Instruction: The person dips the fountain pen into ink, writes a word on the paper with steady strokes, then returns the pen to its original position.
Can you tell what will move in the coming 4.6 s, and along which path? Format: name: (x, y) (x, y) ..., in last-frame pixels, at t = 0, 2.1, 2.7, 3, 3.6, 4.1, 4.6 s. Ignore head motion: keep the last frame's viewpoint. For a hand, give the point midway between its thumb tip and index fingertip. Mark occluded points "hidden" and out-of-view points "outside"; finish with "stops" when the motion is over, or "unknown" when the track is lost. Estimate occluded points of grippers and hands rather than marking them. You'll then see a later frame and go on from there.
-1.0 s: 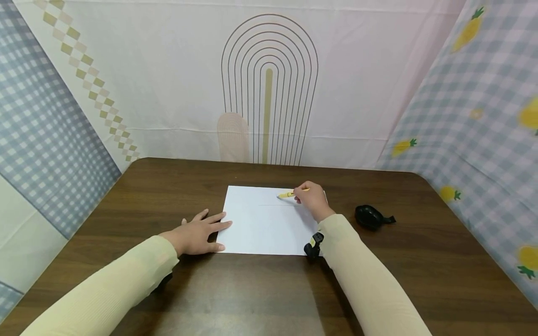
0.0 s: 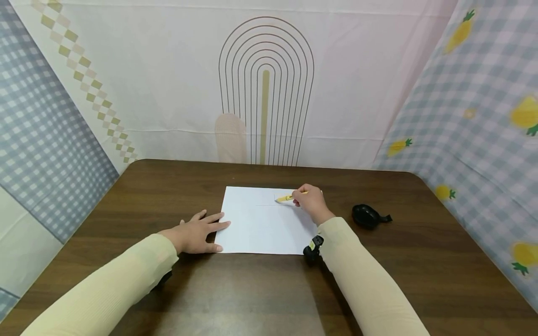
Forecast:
yellow fountain pen: (290, 198) (289, 207) (286, 211) (286, 212) (284, 214) (282, 216) (281, 218)
right hand: (296, 195) (295, 205) (293, 208) (292, 208) (291, 210) (289, 213) (288, 214)

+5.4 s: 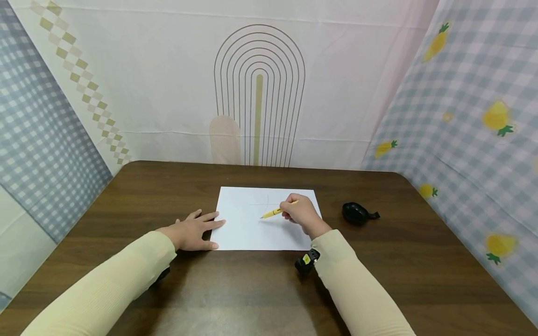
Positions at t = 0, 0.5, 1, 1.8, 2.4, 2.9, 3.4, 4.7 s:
yellow fountain pen: (278, 211) (282, 208) (283, 203) (284, 200) (283, 200) (283, 200) (284, 202) (289, 206)
right hand: (284, 208) (287, 205) (289, 201) (288, 198) (288, 199) (287, 199) (290, 200) (295, 203)

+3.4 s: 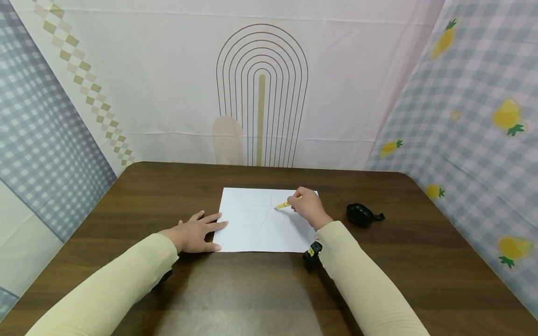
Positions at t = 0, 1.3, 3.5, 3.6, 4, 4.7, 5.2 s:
yellow fountain pen: (288, 203) (293, 207) (305, 214) (306, 215) (307, 215) (313, 203) (325, 195)
right hand: (293, 201) (298, 204) (311, 212) (312, 212) (313, 212) (318, 201) (328, 194)

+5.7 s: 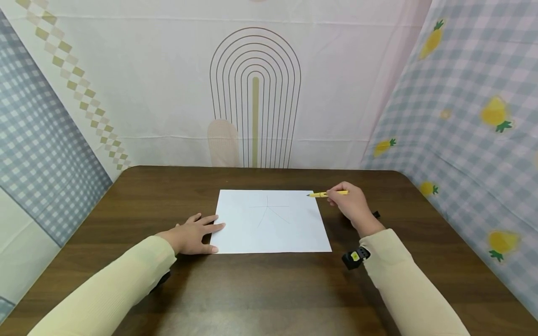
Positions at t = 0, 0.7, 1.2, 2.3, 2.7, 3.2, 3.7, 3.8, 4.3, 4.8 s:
yellow fountain pen: (327, 194) (340, 193) (353, 194) (366, 200) (371, 202) (375, 206) (378, 209) (378, 209) (379, 213) (379, 215)
right hand: (330, 193) (343, 193) (355, 193) (370, 202) (375, 206) (379, 210) (381, 213) (381, 214) (382, 217) (381, 220)

